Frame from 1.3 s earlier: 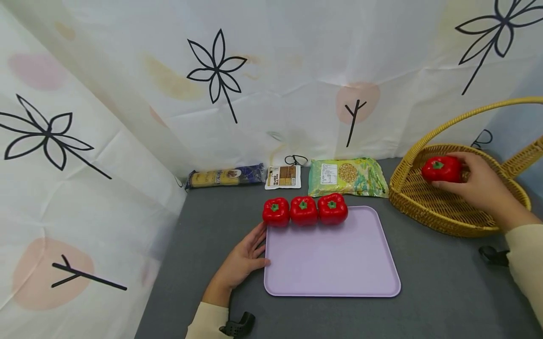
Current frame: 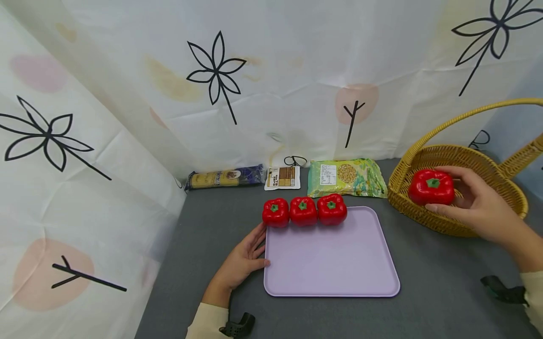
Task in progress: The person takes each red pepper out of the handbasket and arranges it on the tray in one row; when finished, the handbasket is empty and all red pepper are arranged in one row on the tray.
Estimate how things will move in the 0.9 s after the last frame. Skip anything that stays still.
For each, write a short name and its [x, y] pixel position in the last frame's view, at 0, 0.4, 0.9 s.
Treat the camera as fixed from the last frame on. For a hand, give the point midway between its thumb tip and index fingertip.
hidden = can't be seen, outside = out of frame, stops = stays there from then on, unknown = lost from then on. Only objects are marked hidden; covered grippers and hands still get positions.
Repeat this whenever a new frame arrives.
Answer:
red bell pepper: [432, 188] [410, 199] [380, 211]
right hand: [434, 189] [412, 200] [381, 211]

